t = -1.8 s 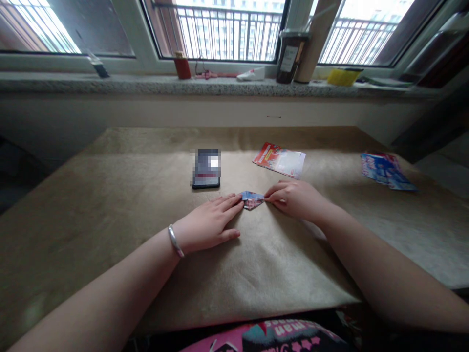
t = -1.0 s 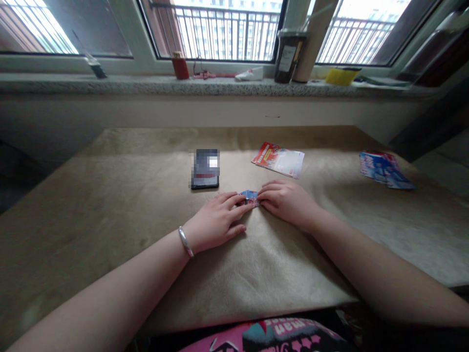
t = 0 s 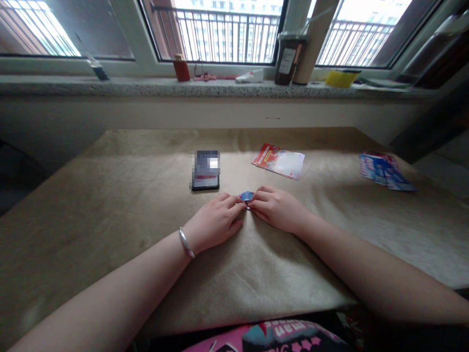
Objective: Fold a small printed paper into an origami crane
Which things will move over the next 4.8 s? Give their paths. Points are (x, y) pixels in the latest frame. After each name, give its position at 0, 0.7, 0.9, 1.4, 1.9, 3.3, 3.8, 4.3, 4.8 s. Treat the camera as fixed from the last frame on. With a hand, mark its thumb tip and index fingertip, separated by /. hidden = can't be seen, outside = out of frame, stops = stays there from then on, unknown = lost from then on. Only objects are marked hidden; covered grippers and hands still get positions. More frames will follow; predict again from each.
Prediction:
right hand: (252, 210)/(250, 210) (251, 209)/(252, 209) (251, 208)/(253, 208) (252, 203)/(253, 205) (253, 204)/(256, 206) (252, 201)/(258, 204) (252, 201)/(258, 203) (255, 205)/(252, 207) (257, 206)/(251, 209)

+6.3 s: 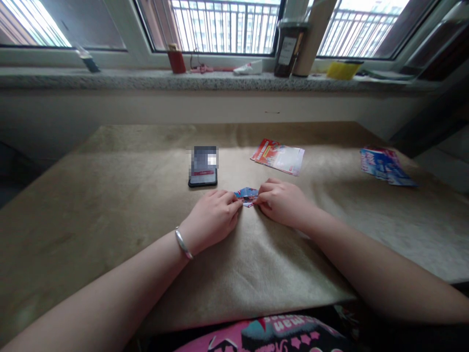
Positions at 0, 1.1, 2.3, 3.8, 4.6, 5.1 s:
right hand: (260, 203)/(255, 206) (264, 203)/(258, 206) (260, 203)/(250, 207) (248, 211)/(246, 208) (247, 211)/(248, 208) (246, 211)/(250, 208)

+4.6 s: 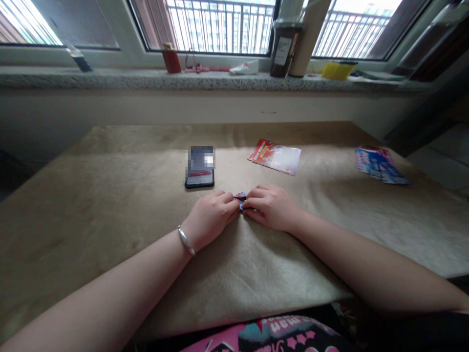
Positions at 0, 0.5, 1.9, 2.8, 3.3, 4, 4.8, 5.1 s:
left hand: (239, 209)/(236, 210) (236, 214)/(235, 213) (236, 216)/(242, 209) (233, 217)/(245, 207) (232, 216)/(244, 207) (232, 216)/(244, 209) (233, 217)/(242, 210) (234, 215)/(241, 211)
right hand: (244, 212)/(246, 209) (243, 212)/(247, 209) (249, 204)/(251, 205) (251, 207)/(252, 209) (251, 207)/(251, 209) (251, 208)/(251, 210) (254, 208)/(250, 210) (257, 208)/(251, 211)

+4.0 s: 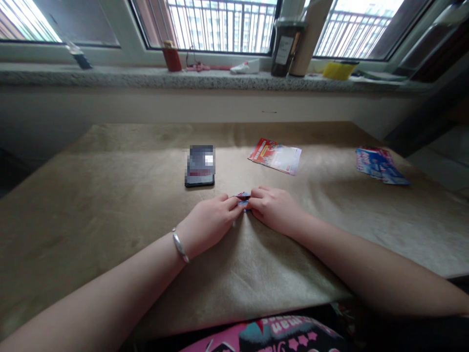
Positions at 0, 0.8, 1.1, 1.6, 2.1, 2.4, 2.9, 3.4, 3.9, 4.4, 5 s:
left hand: (232, 216)/(245, 208) (233, 216)/(242, 209) (234, 214)/(242, 211) (234, 213)/(237, 213) (229, 212)/(240, 212) (229, 211)/(238, 210) (231, 211)/(236, 198) (230, 211)/(239, 186) (231, 209)/(242, 194) (235, 207)/(238, 206) (237, 213)/(242, 210)
right hand: (252, 207)/(252, 210) (255, 207)/(250, 209) (257, 207)/(251, 210) (260, 207)/(257, 212) (261, 208)/(254, 209) (261, 201)/(255, 204) (252, 208)/(247, 195) (249, 210)/(246, 195) (248, 205)/(248, 206) (245, 209)/(245, 207) (248, 215)/(246, 213)

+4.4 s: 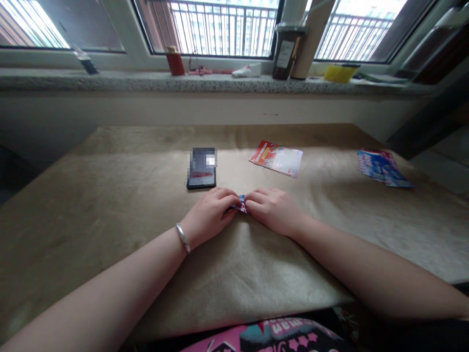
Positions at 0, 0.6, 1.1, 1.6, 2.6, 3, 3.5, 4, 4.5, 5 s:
left hand: (237, 209)/(240, 208) (239, 215)/(244, 212) (239, 218)/(247, 214) (239, 216)/(242, 214) (240, 216)/(242, 215) (242, 213)/(239, 214) (242, 212)/(240, 213) (240, 212)/(241, 211) (236, 214)/(244, 211) (238, 214)/(244, 211)
right hand: (247, 210)/(246, 209) (250, 217)/(248, 215) (252, 215)/(250, 215) (249, 216)/(251, 217) (251, 211)/(249, 212) (251, 211)/(250, 212) (246, 210)/(247, 213) (250, 206)/(254, 208) stops

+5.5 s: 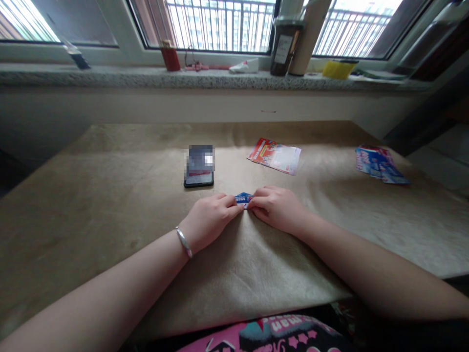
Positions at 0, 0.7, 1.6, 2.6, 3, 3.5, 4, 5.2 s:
left hand: (235, 213)/(242, 209) (237, 214)/(242, 211) (233, 214)/(239, 213) (234, 214)/(236, 215) (234, 214)/(235, 216) (234, 215)/(235, 216) (233, 215)/(234, 216) (237, 220)/(248, 208)
right hand: (254, 208)/(249, 210) (253, 206)/(249, 210) (253, 206)/(246, 209) (257, 208)/(254, 211) (260, 208)/(256, 212) (264, 208)/(258, 213) (263, 210)/(260, 214) (258, 209)/(253, 212)

